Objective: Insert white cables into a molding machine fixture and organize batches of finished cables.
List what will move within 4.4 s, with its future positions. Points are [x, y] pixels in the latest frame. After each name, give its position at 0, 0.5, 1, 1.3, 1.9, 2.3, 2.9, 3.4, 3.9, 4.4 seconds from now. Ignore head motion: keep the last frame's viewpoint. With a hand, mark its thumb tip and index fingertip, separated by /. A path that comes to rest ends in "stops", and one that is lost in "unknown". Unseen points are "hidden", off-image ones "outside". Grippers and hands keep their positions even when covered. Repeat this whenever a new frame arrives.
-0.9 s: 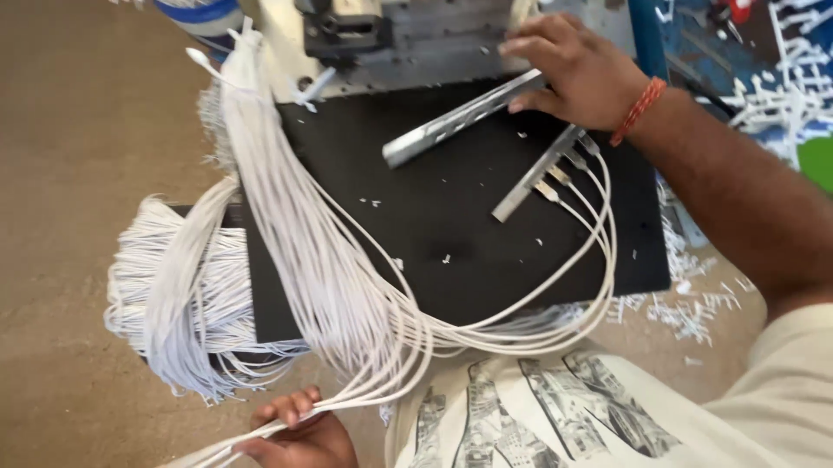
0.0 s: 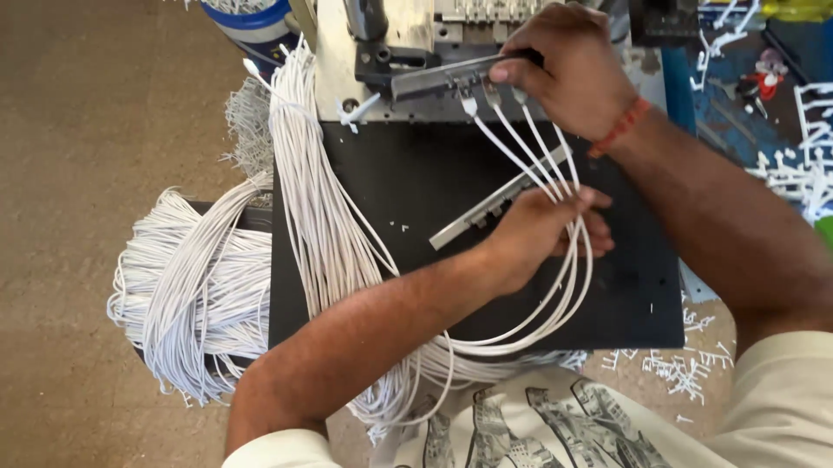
bunch of four white cables with metal plugs: [577, 227] [534, 178] [533, 169] [533, 174] [535, 183] [540, 192] [543, 188] [538, 200] [534, 189] [534, 202]
left hand: [588, 198]/[599, 201] [536, 93]/[550, 119] [527, 72]/[530, 80] [523, 86]/[526, 86] [523, 90]/[507, 83] [495, 75]/[498, 33] [501, 62]/[502, 13] [511, 66]/[499, 44] [511, 93]/[527, 31] [518, 101]/[521, 37]

